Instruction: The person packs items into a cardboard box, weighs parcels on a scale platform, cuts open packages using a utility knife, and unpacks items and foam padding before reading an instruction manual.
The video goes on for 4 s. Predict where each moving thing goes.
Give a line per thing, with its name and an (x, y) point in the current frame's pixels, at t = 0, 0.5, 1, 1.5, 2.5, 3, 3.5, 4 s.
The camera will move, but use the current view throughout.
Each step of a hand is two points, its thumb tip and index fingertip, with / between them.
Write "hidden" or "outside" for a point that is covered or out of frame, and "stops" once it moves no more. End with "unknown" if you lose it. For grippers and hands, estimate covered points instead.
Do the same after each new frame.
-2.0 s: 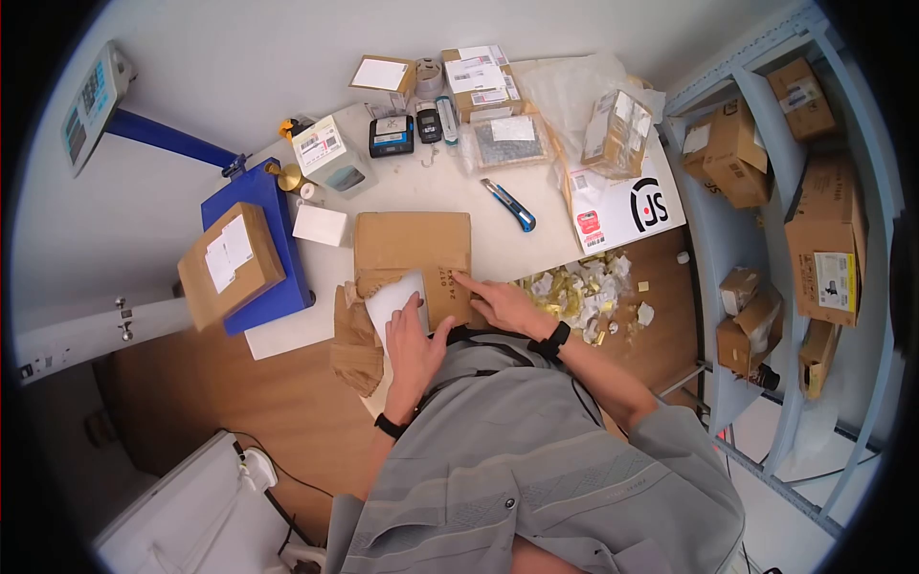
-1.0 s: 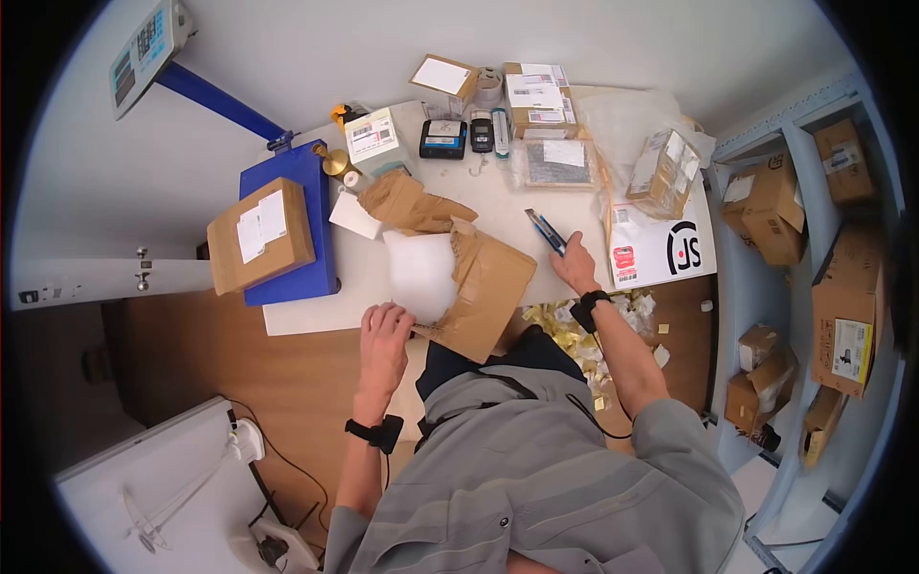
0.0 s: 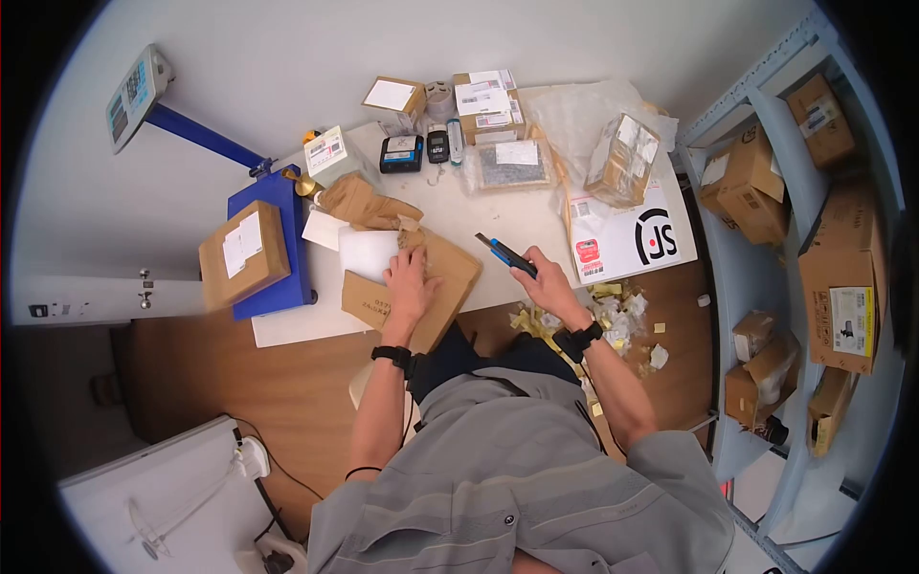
blue and black utility knife: (508, 255) (495, 270) (467, 257) (465, 258) (474, 273) (467, 268) (480, 275) (470, 272)
left hand: (439, 280)/(423, 249) (435, 278)/(426, 260) (432, 273)/(425, 266) (430, 273)/(426, 268) (434, 284)/(429, 269) (442, 307)/(433, 269) stops
right hand: (513, 271)/(524, 264) (504, 283)/(504, 271) (480, 269)/(479, 256) (477, 269)/(476, 260) (483, 283)/(480, 277) (476, 279)/(477, 270) (487, 286)/(485, 281) (474, 286)/(481, 284)

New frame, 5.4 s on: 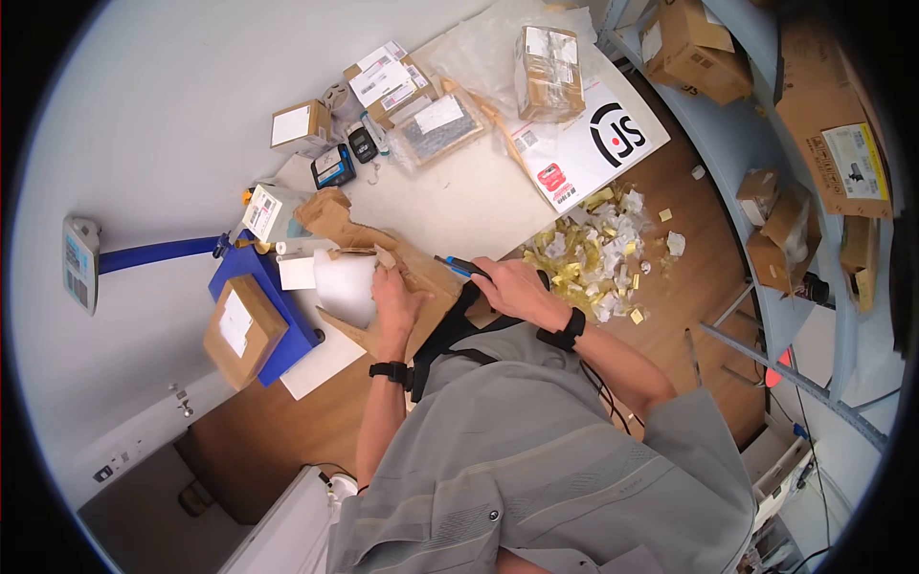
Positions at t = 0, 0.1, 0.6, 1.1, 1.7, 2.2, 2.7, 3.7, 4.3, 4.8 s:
blue and black utility knife: (462, 267) (446, 267) (440, 264) (439, 264) (457, 256) (432, 259) (440, 256) (473, 252) (433, 255) (448, 254)
left hand: (429, 297)/(403, 270) (429, 298)/(403, 269) (432, 299)/(404, 269) (433, 299)/(405, 272) (435, 301)/(410, 271) (437, 303)/(409, 281) stops
right hand: (477, 281)/(479, 270) (462, 278)/(464, 267) (453, 272)/(454, 262) (455, 271)/(457, 265) (473, 265)/(469, 253) (452, 260)/(443, 248) (458, 254)/(450, 245) (487, 252)/(479, 242) (452, 252)/(450, 241) (463, 258)/(457, 252)

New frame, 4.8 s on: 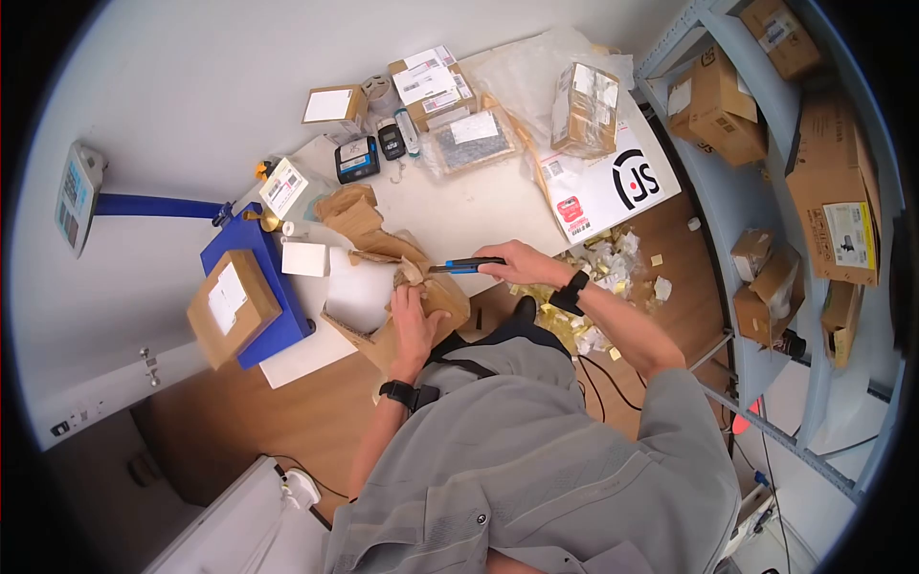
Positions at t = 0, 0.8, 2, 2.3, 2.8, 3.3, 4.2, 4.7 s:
torn brown cardboard box: (395, 300) (392, 294) (404, 289) (408, 283) (418, 276) (421, 277) (415, 278) (419, 285)
blue and black utility knife: (468, 265) (494, 295) (389, 240) (421, 216) (436, 214) (426, 214) stops
white molded foam tray: (359, 288) (359, 288) (419, 302) (422, 305) (440, 297) (433, 288) (412, 276) (413, 285)
left hand: (444, 315)/(424, 291) (438, 296)/(419, 280) (425, 351)/(426, 331) (406, 299)/(381, 279) (413, 253)/(369, 236) (401, 265)/(378, 231) (396, 289)/(376, 236) (399, 291)/(381, 243)
right hand: (483, 271)/(476, 265) (510, 299)/(510, 303) (400, 251)/(401, 231) (425, 230)/(429, 228) (446, 224)/(445, 224) (435, 215)/(430, 218) stops

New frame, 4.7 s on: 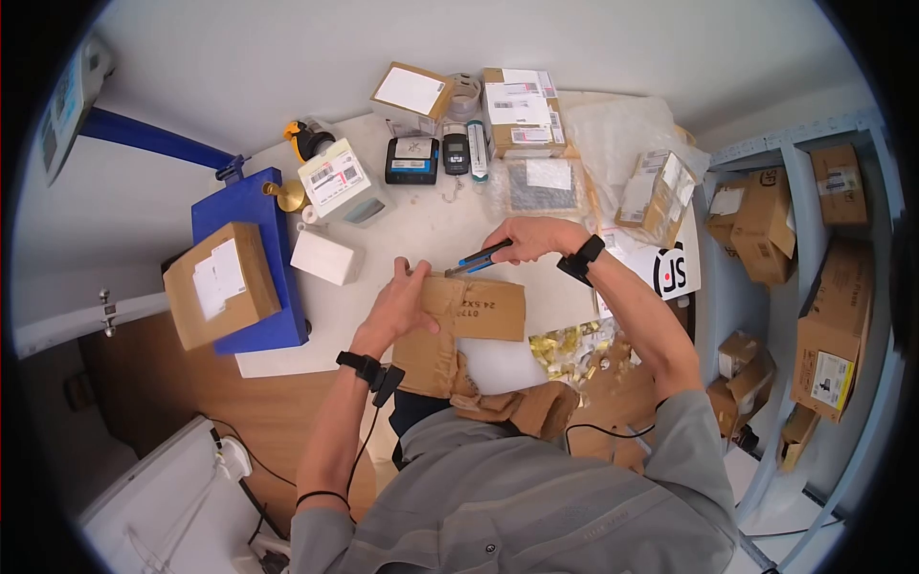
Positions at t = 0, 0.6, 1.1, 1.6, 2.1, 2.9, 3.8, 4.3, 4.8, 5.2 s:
torn brown cardboard box: (457, 330) (463, 338) (463, 336) (464, 339) (464, 337) (473, 346) (443, 342) (451, 338) (455, 339) (441, 333)
blue and black utility knife: (481, 258) (501, 269) (502, 276) (484, 276) (503, 254) (483, 272) (475, 236) (509, 241) (559, 299) (559, 299)
left hand: (432, 330)/(426, 273) (436, 335)/(436, 279) (433, 337)/(439, 281) (432, 338)/(432, 285) (433, 340)/(439, 287) (439, 346)/(430, 296) (346, 313)/(337, 294) (387, 341)/(386, 300) (408, 292)/(397, 276) (417, 274)/(392, 275)
right hand: (496, 261)/(489, 263) (518, 272)/(510, 271) (517, 282)/(505, 277) (501, 283)/(490, 277) (516, 269)/(510, 264) (495, 285)/(490, 282) (481, 255)/(500, 243) (519, 254)/(519, 245) (522, 324)/(521, 299) (455, 373)/(447, 349)

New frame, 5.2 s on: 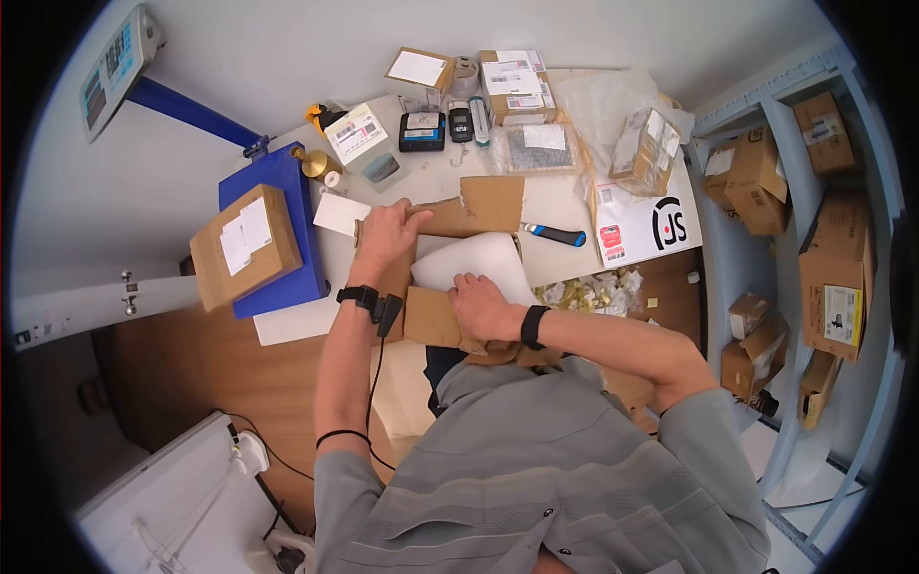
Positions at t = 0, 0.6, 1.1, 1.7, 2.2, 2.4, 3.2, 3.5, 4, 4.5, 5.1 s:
torn brown cardboard box: (452, 278) (476, 269) (473, 260) (464, 248) (467, 269) (467, 269) (467, 269) (467, 269) (467, 269) (475, 265) (466, 258)
white molded foam tray: (474, 267) (474, 267) (474, 267) (484, 283) (511, 287) (481, 284) (362, 344) (379, 339) (375, 299) (381, 271) (381, 271)
flat white foam sheet: hidden hidden hidden (466, 239) (464, 249) (463, 252) (461, 261) (476, 264) (470, 264) (475, 257) (615, 155)
left hand: (428, 215)/(406, 220) (401, 208)/(381, 208) (401, 200)/(380, 190) (395, 211)/(377, 210) (394, 238)/(360, 211) (418, 307)/(392, 248) (369, 380)/(347, 388) (379, 372)/(355, 379) (380, 328)/(356, 336) (426, 306)/(390, 277) (415, 305)/(394, 273)
right hand: (467, 316)/(459, 293) (530, 347)/(526, 343) (523, 310)/(528, 269) (525, 321)/(522, 305) (584, 322)/(561, 316) (558, 287)/(543, 297) (476, 260)/(491, 219) (485, 252)/(504, 220) (480, 258)/(495, 242) (501, 252)/(500, 238) (667, 204)/(667, 176)

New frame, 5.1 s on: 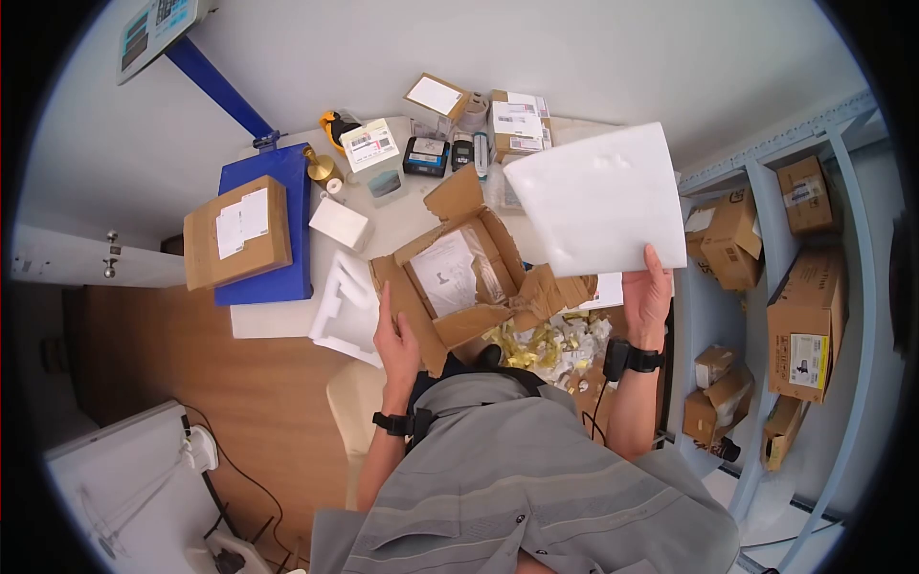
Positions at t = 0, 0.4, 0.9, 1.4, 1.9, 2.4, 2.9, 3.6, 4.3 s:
torn brown cardboard box: (452, 280) (482, 318) (451, 276) (451, 271) (444, 247) (464, 268) (470, 268) (463, 275) (508, 268)
flat white foam sheet: (603, 201) (432, 209) (333, 321) stops
instruction manual in plastic sleeve: (449, 271) (449, 271) (449, 271) (443, 267) (455, 275) (378, 323) (331, 322) (337, 317) (374, 319)
left hand: (400, 316)/(385, 282) (416, 327)/(406, 302) (418, 310)/(403, 281) (409, 304)/(399, 271) (404, 299)/(399, 271) (366, 343)/(336, 306) (321, 343)/(293, 318) (323, 330)/(298, 326) (341, 322)/(300, 292)
right hand: (646, 247)/(648, 222) (515, 250)/(515, 210) (429, 259)/(430, 245) (458, 269)/(481, 256) (488, 296)/(477, 281) (466, 328)/(456, 311) (491, 316)/(502, 284) (517, 329)/(521, 322) (579, 340)/(585, 334)

